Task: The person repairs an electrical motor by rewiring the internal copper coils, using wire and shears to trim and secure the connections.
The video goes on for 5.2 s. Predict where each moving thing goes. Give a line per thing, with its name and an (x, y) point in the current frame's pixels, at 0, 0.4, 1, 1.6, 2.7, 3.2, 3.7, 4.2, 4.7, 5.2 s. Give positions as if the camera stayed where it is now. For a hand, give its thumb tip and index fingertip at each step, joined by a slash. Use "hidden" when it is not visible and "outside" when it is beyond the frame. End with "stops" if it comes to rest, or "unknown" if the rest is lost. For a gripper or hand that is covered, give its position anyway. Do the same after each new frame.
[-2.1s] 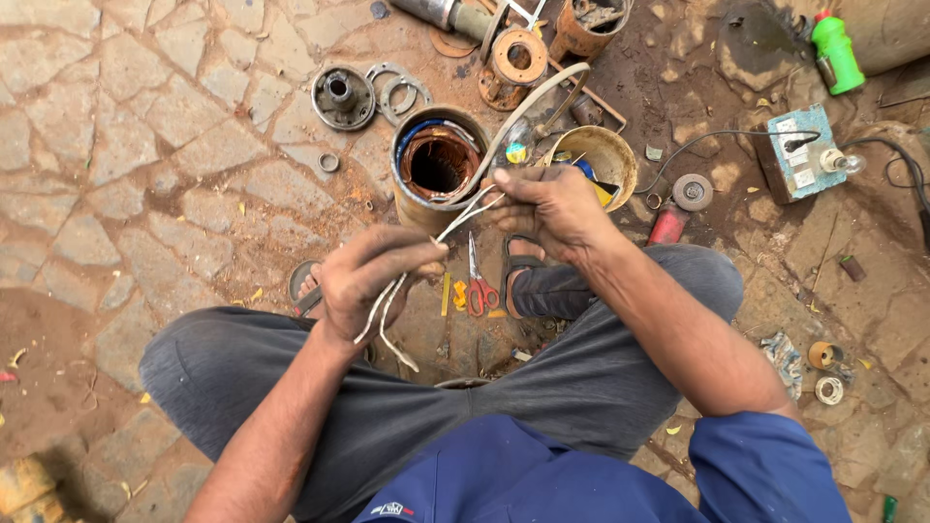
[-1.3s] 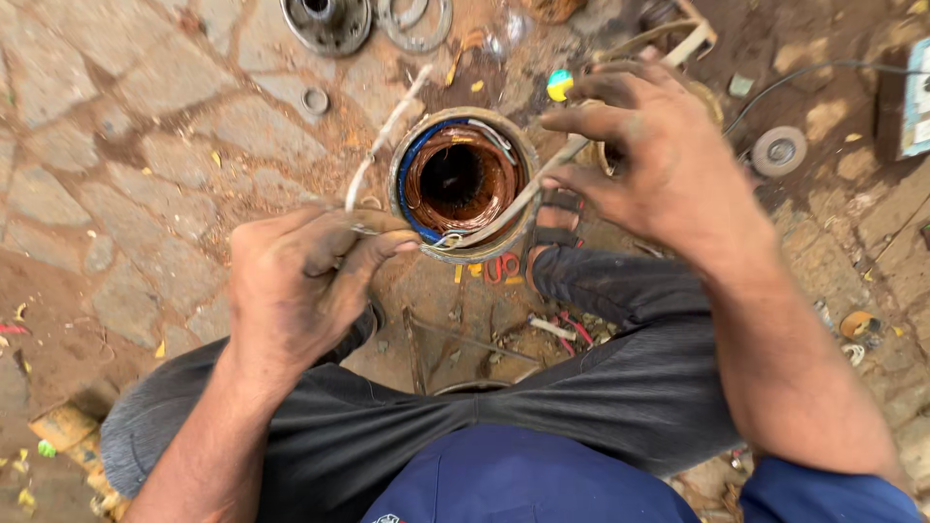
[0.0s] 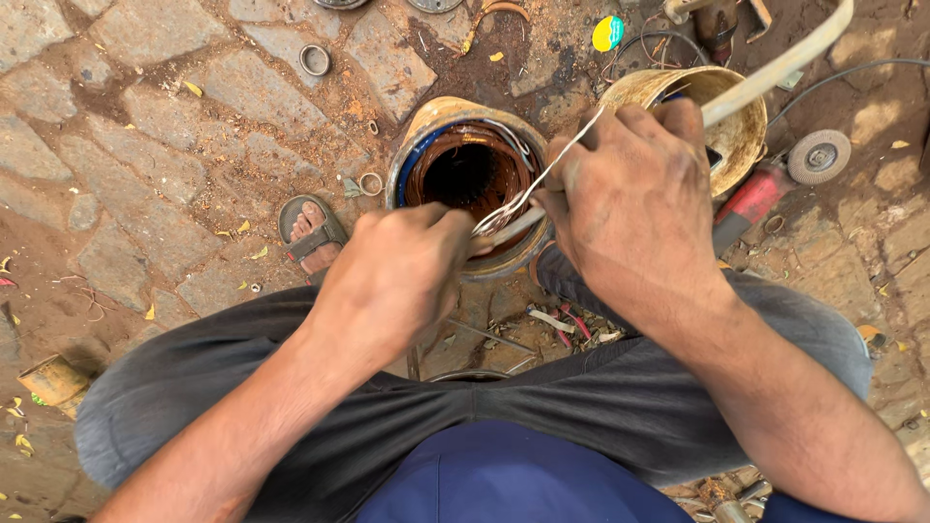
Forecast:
white tie string: (526, 192) (474, 231) (450, 239) (404, 195) (484, 306) (511, 285) (517, 272) (534, 287) (526, 297) (526, 297)
flat grey motor cable: (748, 90) (752, 100) (733, 82) (721, 64) (753, 120) (743, 114) (741, 96) (731, 93) (659, 151) (641, 137)
left hand: (446, 261)/(447, 251) (417, 275)/(438, 248) (419, 279)/(434, 243) (438, 240)/(421, 251) (451, 307)/(458, 255) (485, 259)/(466, 239) (475, 246)/(458, 240) (487, 290)/(479, 250) (419, 329)/(406, 307) (181, 286)/(243, 262)
right hand: (544, 189)/(553, 168) (539, 193)/(551, 163) (559, 197)/(551, 186) (532, 192)/(548, 159) (550, 208)/(553, 176) (552, 209)/(547, 171) (537, 199)/(545, 168) (537, 209)/(540, 174) (667, 194)/(698, 99) (451, 337)/(440, 303)

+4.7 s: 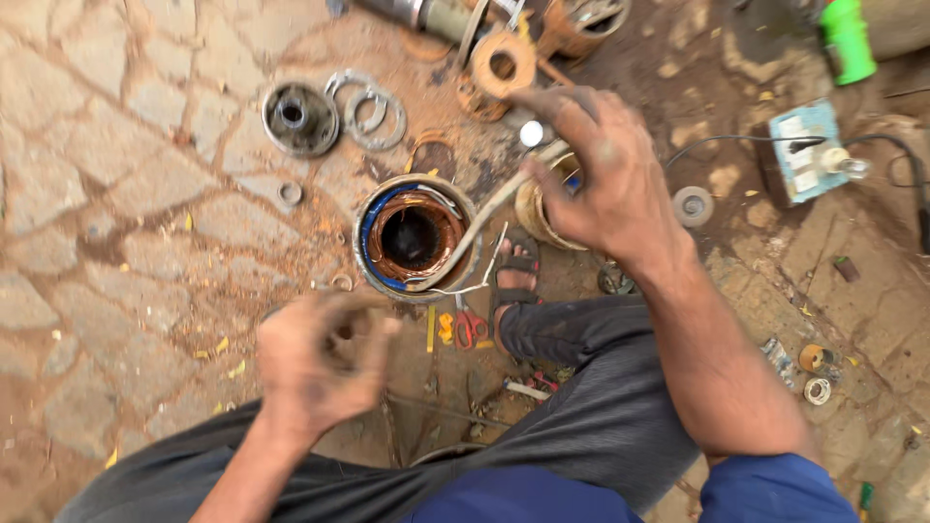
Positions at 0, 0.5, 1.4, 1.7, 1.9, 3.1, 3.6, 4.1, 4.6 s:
left hand: (387, 319)/(375, 304) (186, 327)/(240, 300) unknown
right hand: (531, 177)/(514, 107) (430, 395)/(415, 365) outside outside outside outside outside outside outside

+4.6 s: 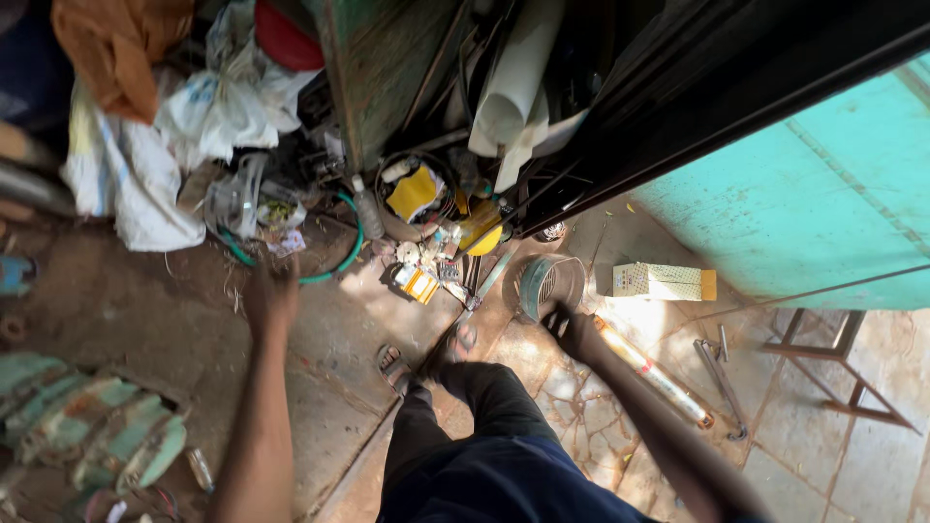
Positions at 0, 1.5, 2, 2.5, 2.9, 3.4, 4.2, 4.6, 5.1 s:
spool of blue twine: hidden (633, 31) (509, 406) outside outside outside outside outside outside
left hand: (297, 256)/(268, 245) outside (487, 326)/(494, 339) outside outside outside outside outside outside
right hand: (543, 321)/(548, 306) (653, 52)/(640, 59) (524, 429)/(521, 426) outside outside outside outside outside outside

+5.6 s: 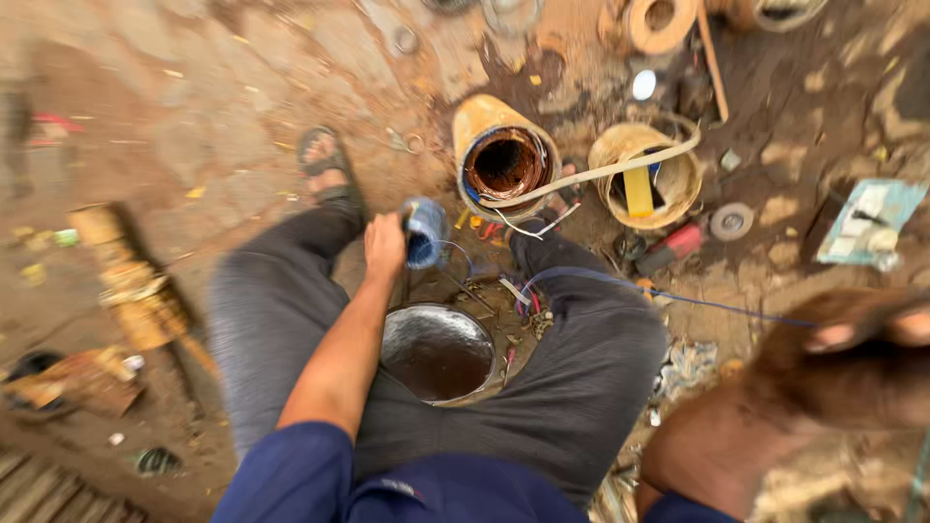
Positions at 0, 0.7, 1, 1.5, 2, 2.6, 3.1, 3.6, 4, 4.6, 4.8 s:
white tie string: hidden hidden hidden (541, 241) (540, 238) (519, 226) (523, 223) (501, 268) (436, 203) (487, 192) (518, 201)
spool of blue twine: (421, 235) (438, 210) stops
left hand: (402, 225)/(405, 210) (424, 172)/(423, 166) (522, 280)/(528, 250) (518, 268)/(523, 232) (533, 254)/(536, 225) (499, 236)/(514, 217) (505, 232)/(516, 213) (494, 263)/(501, 253) (456, 210)/(434, 216) (479, 196)/(470, 194) (502, 201)/(496, 200)
right hand: outside/(907, 310) (681, 383)/(683, 388) (689, 397)/(694, 398) (709, 273)/(719, 263) (572, 179)/(567, 172) (526, 190)/(525, 183) (513, 200)/(513, 197) (522, 187)/(509, 183) (508, 216)/(497, 204) (561, 283)/(569, 280) (614, 235)/(608, 242)

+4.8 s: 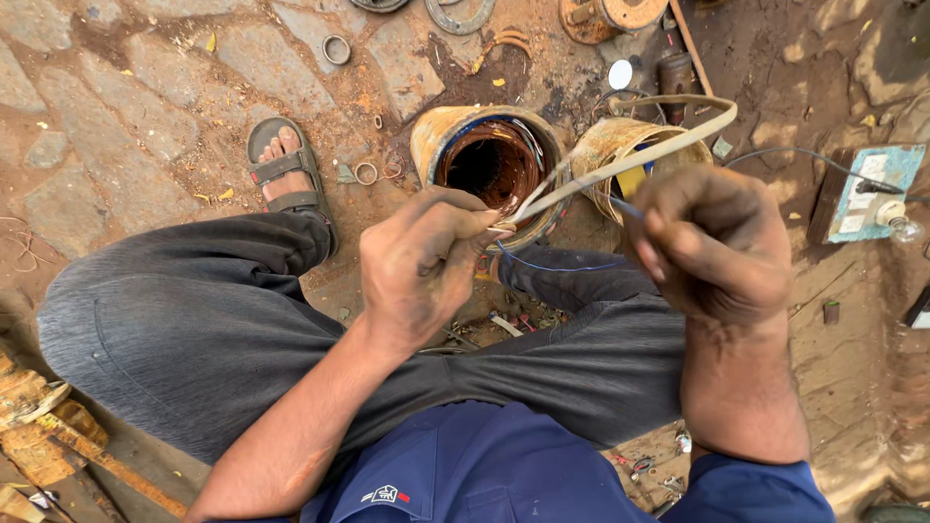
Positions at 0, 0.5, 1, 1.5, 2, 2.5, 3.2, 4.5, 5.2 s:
white tie string: (516, 215) (564, 275) (547, 277) (539, 248) (562, 243) (560, 237) (533, 247) (530, 242) (524, 242)
left hand: (488, 221)/(479, 220) (523, 290)/(533, 258) (517, 298)/(525, 263) (517, 248)/(515, 239) (527, 259)/(532, 239) (522, 257)/(520, 235) (508, 239)/(505, 239) (498, 246)/(500, 222) (495, 242)/(497, 222)
right hand: (688, 248)/(676, 261) (592, 134)/(581, 114) (511, 160)/(525, 160) (501, 177)/(515, 178) (509, 179)/(508, 165) (510, 178)/(510, 171) (502, 185)/(514, 184) (504, 196)/(492, 191) (504, 192)/(510, 184)

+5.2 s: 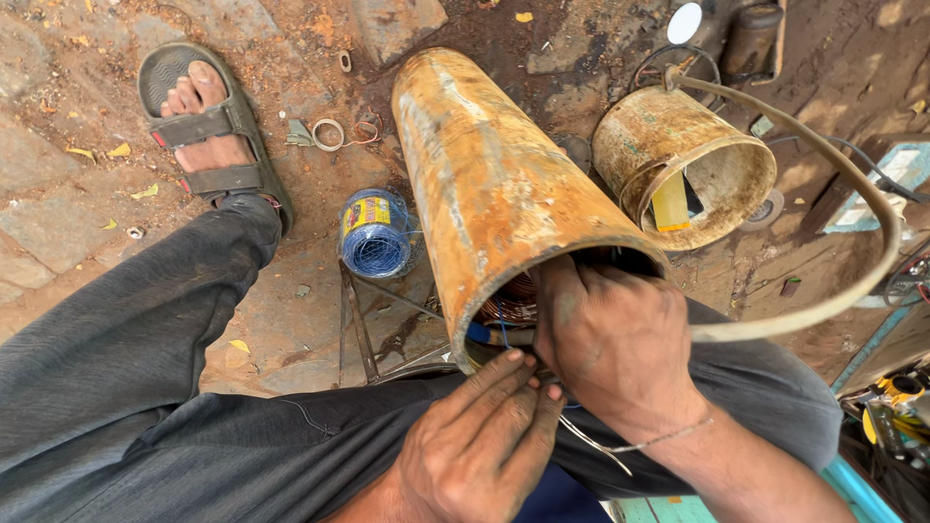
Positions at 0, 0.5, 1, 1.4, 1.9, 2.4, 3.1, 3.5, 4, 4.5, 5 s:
white tie string: (593, 445) (594, 447) (595, 446) (594, 448) (596, 446) outside outside stops
left hand: (545, 415)/(550, 389) (548, 409)/(550, 402) (555, 403)/(553, 401) (547, 417)/(551, 401) (545, 426)/(549, 393) outside (500, 447)/(466, 416) (540, 416)/(549, 412) outside outside (392, 458)/(373, 458)
right hand: (548, 294)/(558, 285) (537, 278)/(565, 283) (530, 291)/(554, 289) (524, 314)/(537, 300) (542, 301)/(533, 299) (569, 314)/(540, 297) (568, 410)/(534, 394) (548, 398)/(554, 390) (536, 294)/(532, 286) (554, 331)/(567, 312) (577, 460)/(590, 439)

